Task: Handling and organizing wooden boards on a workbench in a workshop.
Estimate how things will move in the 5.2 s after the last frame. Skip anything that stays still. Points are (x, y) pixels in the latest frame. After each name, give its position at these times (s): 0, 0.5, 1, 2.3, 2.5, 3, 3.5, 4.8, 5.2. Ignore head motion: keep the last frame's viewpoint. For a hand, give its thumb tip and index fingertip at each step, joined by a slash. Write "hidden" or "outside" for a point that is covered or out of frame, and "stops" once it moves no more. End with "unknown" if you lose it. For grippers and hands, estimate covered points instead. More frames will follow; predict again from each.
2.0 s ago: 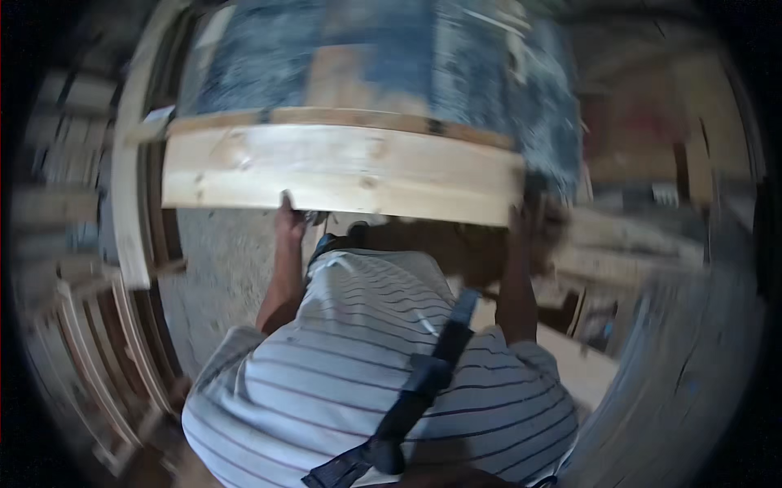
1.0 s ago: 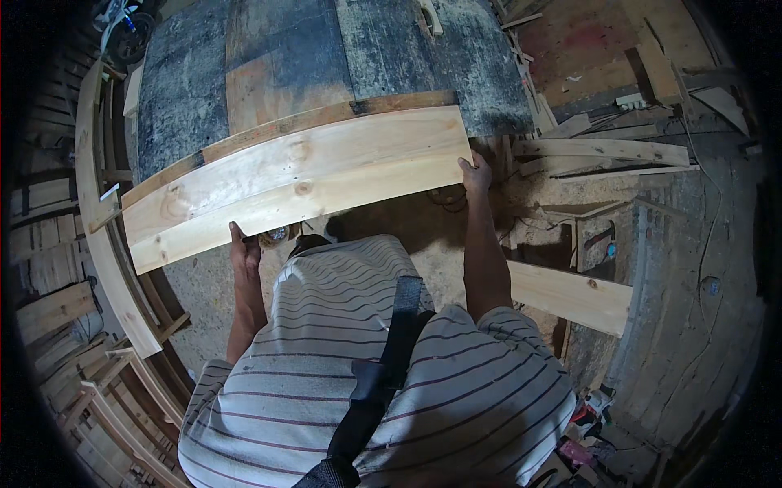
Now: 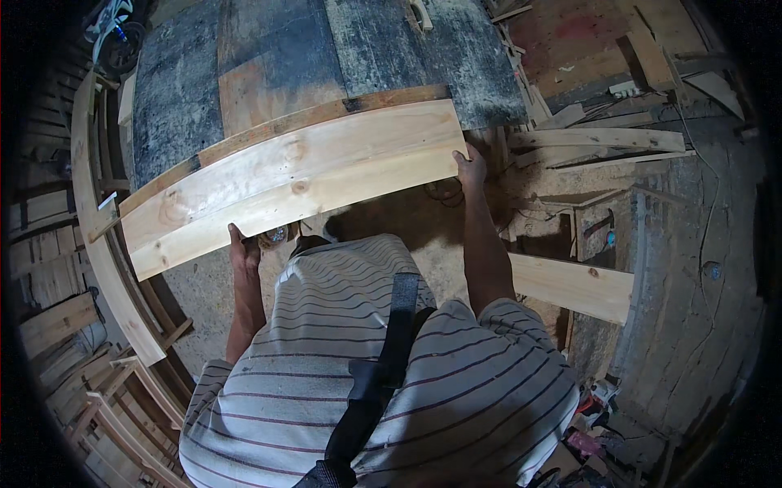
wide pine board with knots: (293, 173) (278, 186) (205, 208) (386, 129) (359, 145) (332, 156) (329, 157) (291, 169) (321, 163)
left hand: (228, 225)/(236, 217) (239, 223)/(250, 216) (182, 248)/(195, 222) (295, 184)/(283, 188) (291, 146)/(269, 149) (320, 210)/(308, 156) (300, 199)/(311, 166) (311, 215)/(320, 163) (307, 207)/(311, 164)
right hand: (452, 151)/(463, 142) (337, 133)/(344, 103) (319, 125)/(324, 83) (443, 147)/(427, 135) (424, 160)/(408, 157) (417, 174)/(401, 172) (410, 171)/(396, 172) (423, 161)/(396, 165) (409, 173)/(390, 169)

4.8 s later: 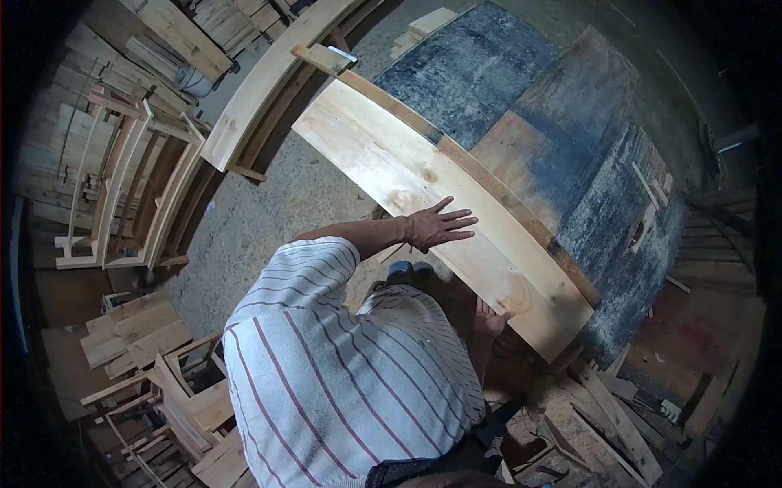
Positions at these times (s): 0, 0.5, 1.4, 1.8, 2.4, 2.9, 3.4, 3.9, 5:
wide pine board with knots: (450, 210) (472, 235) (477, 240) (480, 243) (482, 244) (508, 229) (533, 200) (541, 188) (552, 170)
sliding saw sled with wooden fence: (483, 174) (483, 174) (483, 174) (483, 174) (491, 178) (504, 164) (527, 140) (537, 130) (555, 118)
left hand: (424, 253)/(473, 235) (430, 246)/(468, 228) (445, 274)/(479, 235) (476, 239)/(485, 203) (460, 284)/(487, 238) (479, 265)/(507, 217) (505, 228)/(533, 184) (517, 212)/(543, 168) (530, 189)/(554, 147)
right hand: (518, 312)/(501, 291) (503, 309)/(497, 292) (500, 311)/(488, 295) (493, 278)/(523, 263) (523, 232)/(548, 222) (535, 198)/(557, 200) (554, 167)/(572, 170) (562, 153)/(580, 157) (576, 136)/(590, 139)

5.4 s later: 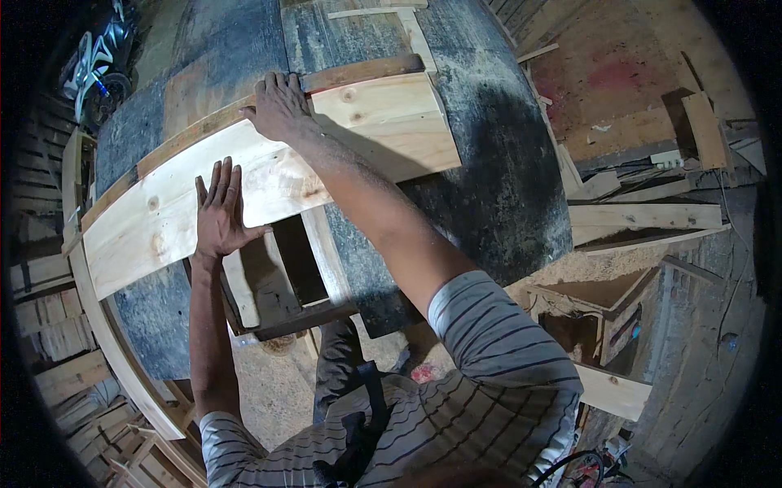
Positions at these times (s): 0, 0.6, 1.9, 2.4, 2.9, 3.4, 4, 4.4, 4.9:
wide pine board with knots: (266, 178) (258, 154) (233, 334) (300, 441) (242, 451) outside (305, 334) (291, 282) (291, 265)
sliding saw sled with wooden fence: (224, 117) (220, 98) (227, 150) (249, 247) (266, 322) stops
right hand: (244, 112)/(265, 85) (244, 91)/(265, 64) (263, 137)/(273, 115) (304, 251)/(299, 225) (434, 352)/(442, 324) (400, 473)/(416, 477) (390, 341)/(390, 325) (345, 237)/(350, 195) (334, 207)/(341, 174)

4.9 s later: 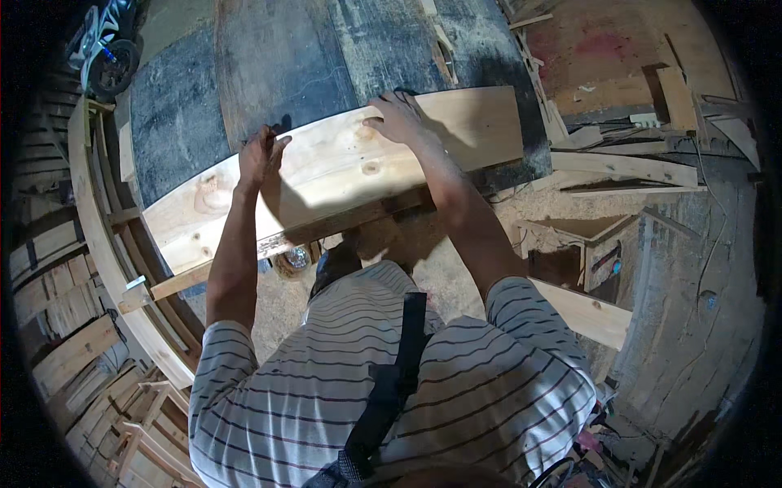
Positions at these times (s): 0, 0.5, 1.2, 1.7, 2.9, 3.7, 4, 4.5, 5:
wide pine board with knots: (330, 168) (292, 182) (277, 186) (276, 187) (322, 165) (312, 132) (308, 112) (300, 77) (291, 66)
sliding saw sled with wooden fence: (305, 233) (305, 233) (305, 233) (305, 233) (316, 212) (310, 180) (303, 160) (297, 123) (270, 128)
left hand: (288, 140)/(272, 138) (266, 149)/(252, 141) (250, 157)/(235, 149) (248, 157)/(232, 155) (319, 228)/(293, 187) (305, 195)/(280, 151) (299, 177)/(274, 133) (288, 139)/(265, 96) (258, 91)/(247, 74)
right hand: (367, 124)/(372, 101) (342, 129)/(343, 106) (324, 138)/(323, 113) (321, 139)/(321, 116) (438, 161)/(465, 147) (339, 148)/(353, 126) (332, 125)/(347, 106) (322, 89)/(337, 72) (287, 98)/(305, 71)

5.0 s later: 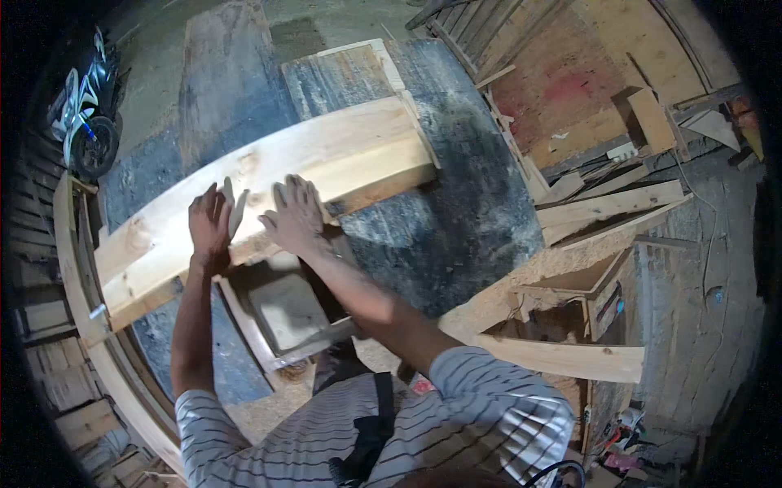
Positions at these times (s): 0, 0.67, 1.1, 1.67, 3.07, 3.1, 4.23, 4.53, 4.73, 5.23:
wide pine board with knots: (263, 177) (263, 177) (206, 103) hidden (613, 387) (611, 381) (585, 368) (578, 365) stops
sliding saw sled with wooden fence: (250, 245) (240, 251) (243, 251) (256, 291) (288, 364) stops
left hand: (232, 206)/(218, 186) (224, 157)/(213, 151) (173, 94)/(158, 108) unknown
right hand: (263, 216)/(278, 183) (264, 225)/(281, 181) (261, 228)/(276, 185) (281, 265)/(294, 260) (570, 412)/(571, 407) (563, 409)/(568, 406) outside outside outside outside

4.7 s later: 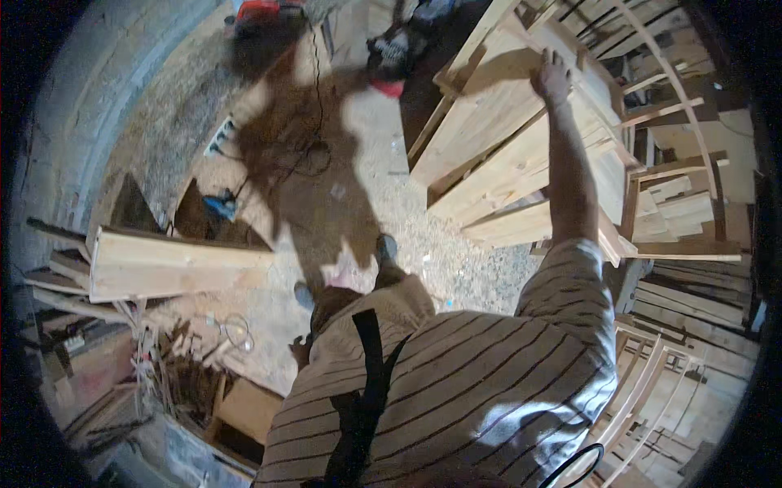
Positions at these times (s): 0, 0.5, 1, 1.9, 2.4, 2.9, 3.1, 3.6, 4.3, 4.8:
pale pine board: (486, 107) (441, 143) (328, 295) (285, 424) (325, 436) (335, 429) (332, 428) (323, 445) stops
left hand: (308, 326)/(297, 326) (317, 333)/(310, 329) (367, 380)/(370, 380) (362, 481)/(345, 475) outside/(371, 476) (364, 486)/(374, 482) outside/(381, 478) outside/(375, 485) stops
right hand: (529, 69)/(545, 51) (450, 130)/(461, 121) (338, 431)/(318, 419) (125, 400)/(118, 390) (208, 426)/(203, 418) (220, 428)/(212, 421) (221, 434)/(214, 426) (222, 440)/(210, 434) stops

